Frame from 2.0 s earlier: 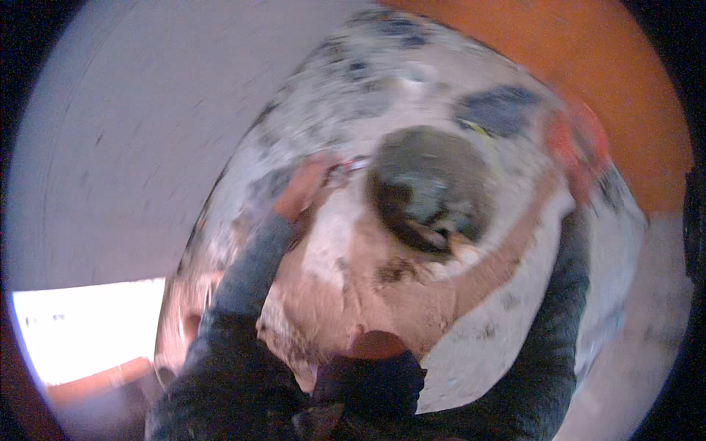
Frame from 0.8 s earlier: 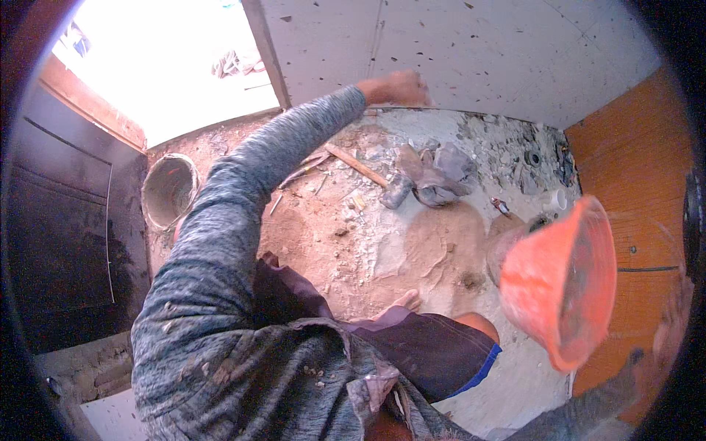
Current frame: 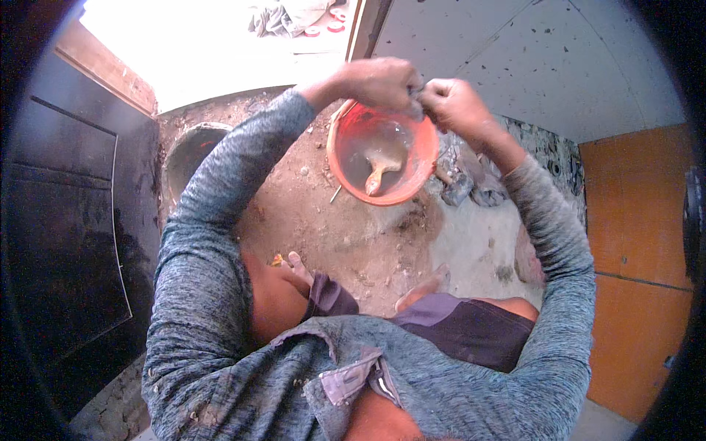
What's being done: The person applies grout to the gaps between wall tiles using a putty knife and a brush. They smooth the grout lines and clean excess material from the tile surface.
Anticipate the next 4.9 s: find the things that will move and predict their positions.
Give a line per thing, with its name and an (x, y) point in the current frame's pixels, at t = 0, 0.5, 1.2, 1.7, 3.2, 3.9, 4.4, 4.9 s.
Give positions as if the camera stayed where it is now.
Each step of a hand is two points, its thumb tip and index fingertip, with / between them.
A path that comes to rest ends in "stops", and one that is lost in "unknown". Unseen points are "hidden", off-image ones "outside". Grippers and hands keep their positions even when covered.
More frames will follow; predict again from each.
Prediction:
orange plastic bucket: (383, 152) (348, 143) (316, 121) (307, 117) (312, 121) stops
wide paintbrush with orange-tipped handle: (381, 165) (347, 160) (346, 128) (520, 22) (491, 67) (489, 65) (453, 106) (453, 103)
left hand: (411, 116)/(406, 101) (370, 108)/(355, 107) (340, 76)/(323, 85) (302, 71)/(293, 76) (379, 17)/(371, 5) outside (501, 3)/outside (491, 18)/(516, 5)
right hand: (418, 99)/(424, 111) (349, 176)/(344, 166) (347, 132)/(345, 129) (529, 38)/(524, 35) (486, 79)/(486, 73) (470, 85)/(472, 80) (447, 114)/(447, 110) (452, 104)/(453, 101)

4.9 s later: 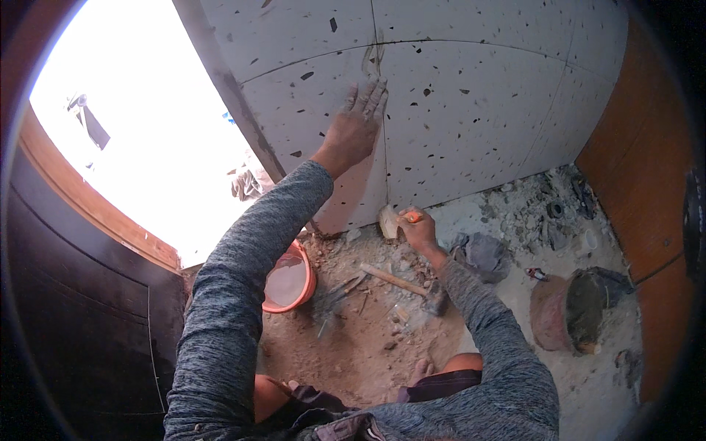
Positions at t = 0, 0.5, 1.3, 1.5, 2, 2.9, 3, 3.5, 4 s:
wide paintbrush with orange-tipped handle: (395, 220) (396, 226) (401, 220) (404, 209) (453, 94) (205, 121) (218, 96) (201, 120) (223, 64)
left hand: (371, 126)/(384, 93) (380, 96)/(385, 62) (357, 168)/(348, 136) (324, 164)/(314, 142) (238, 146)/(234, 135) (168, 141)/(172, 134) (161, 143)/(165, 136) (155, 149)/(159, 141) (162, 147)/(166, 139)
right hand: (399, 219)/(401, 215) (399, 217)/(401, 219) (417, 204)/(415, 210) (425, 193)/(421, 199) (468, 100)/(466, 96) (216, 145)/(208, 135) (226, 124)/(216, 115) (222, 145)/(207, 138) (241, 96)/(227, 93)

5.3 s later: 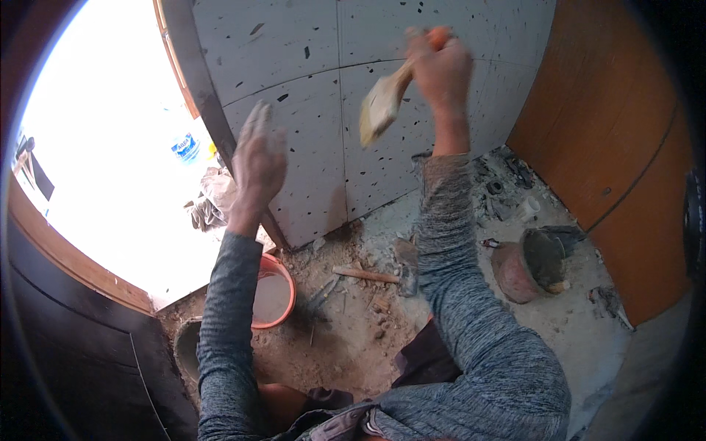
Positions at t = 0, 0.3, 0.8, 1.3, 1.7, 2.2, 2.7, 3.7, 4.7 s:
wide paintbrush with orange-tipped handle: (394, 90) (466, 112) (465, 129) (464, 131) (463, 131) (465, 128) (465, 127) (469, 121) (481, 118)
left hand: (279, 130)/(265, 104) (362, 119)/(367, 88) (384, 104)/(387, 70) (370, 99)/(373, 68) (340, 109)/(337, 75) (331, 127)/(331, 94) (332, 136)/(338, 103) (333, 132)/(322, 98) (228, 112)/(213, 114)
right hand: (410, 37)/(415, 53) (517, 67)/(509, 71) (519, 101)/(509, 99) (517, 104)/(506, 102) (516, 103)/(507, 100) (519, 101)/(509, 97) (520, 97)/(509, 95) (530, 90)/(512, 84) (535, 74)/(523, 71)

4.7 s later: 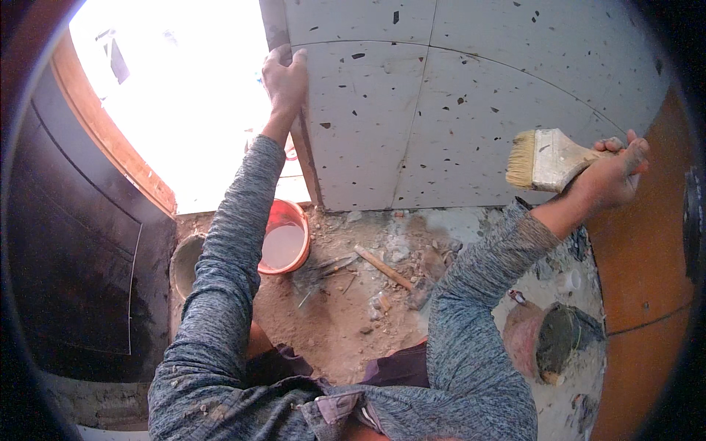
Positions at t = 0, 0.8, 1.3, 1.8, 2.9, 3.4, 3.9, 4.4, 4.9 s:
wide paintbrush with orange-tipped handle: (566, 161) (581, 164) (585, 168) (582, 171) (561, 166) (538, 163) (488, 187) (408, 247) (416, 245)
left hand: (303, 52)/(289, 50) (303, 47)/(298, 46) (306, 44)/(303, 45) (302, 43)/(295, 49) (440, 45)/outside (435, 44)/outside (431, 53)/outside (424, 56)/outside (430, 55)/outside
right hand: (640, 141)/(628, 132) (645, 136)/(635, 130) (647, 130)/(638, 127) (651, 136)/(637, 131) (630, 134)/(614, 128) (592, 123)/(578, 125) (504, 142)/(500, 157) (410, 220)/(412, 231) (414, 234)/(417, 235)

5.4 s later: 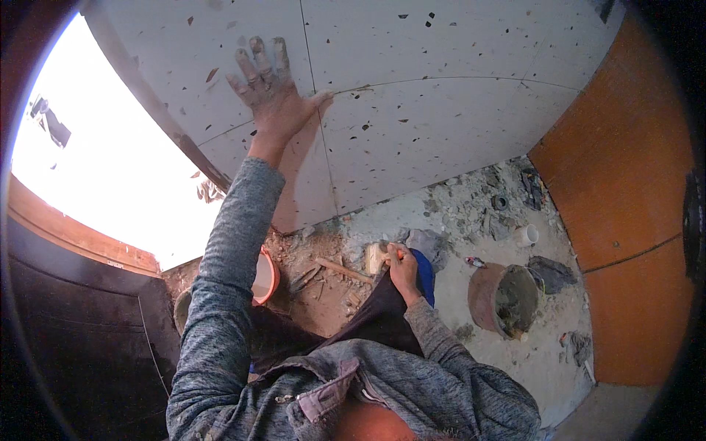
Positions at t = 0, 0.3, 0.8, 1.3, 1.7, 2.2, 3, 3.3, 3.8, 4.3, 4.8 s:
left hand: (335, 95)/(282, 41) (370, 91)/(336, 35) (426, 82)/(421, 32) (450, 86)/(464, 49) (407, 133)/(413, 94) (348, 146)/(343, 106) (341, 152)/(331, 111) (337, 157)/(326, 115) (342, 154)/(332, 110) stops

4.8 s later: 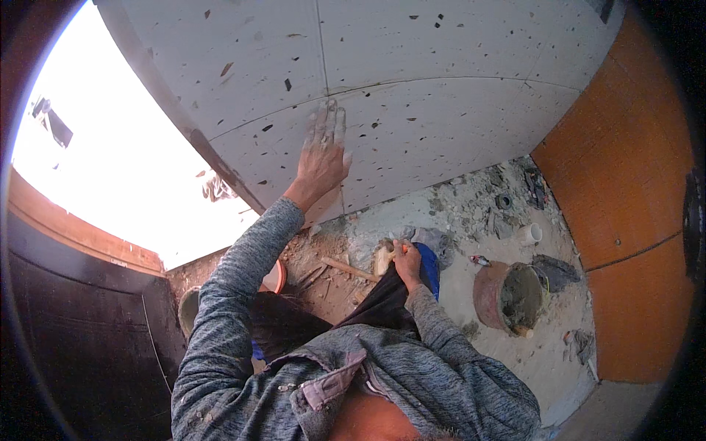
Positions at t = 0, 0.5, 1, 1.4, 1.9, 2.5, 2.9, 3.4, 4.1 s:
wide paintbrush with orange-tipped handle: (386, 258) (385, 258) (386, 258) (384, 261) (381, 261) (378, 262) (373, 262) (361, 278) (350, 291)
left hand: (352, 153)/(341, 111) (349, 154)/(338, 113) (355, 150)/(347, 106) (349, 155)/(333, 114) (230, 149)/(211, 145) (224, 142)/(217, 139) stops
right hand: (395, 241)/(397, 246) (396, 240)/(396, 245) (395, 241)/(397, 245) (397, 241)/(394, 253) (400, 239)/(401, 242) (403, 237)/(403, 245) (399, 233)/(398, 241) (379, 244)/(383, 248) (324, 112)/(329, 105)

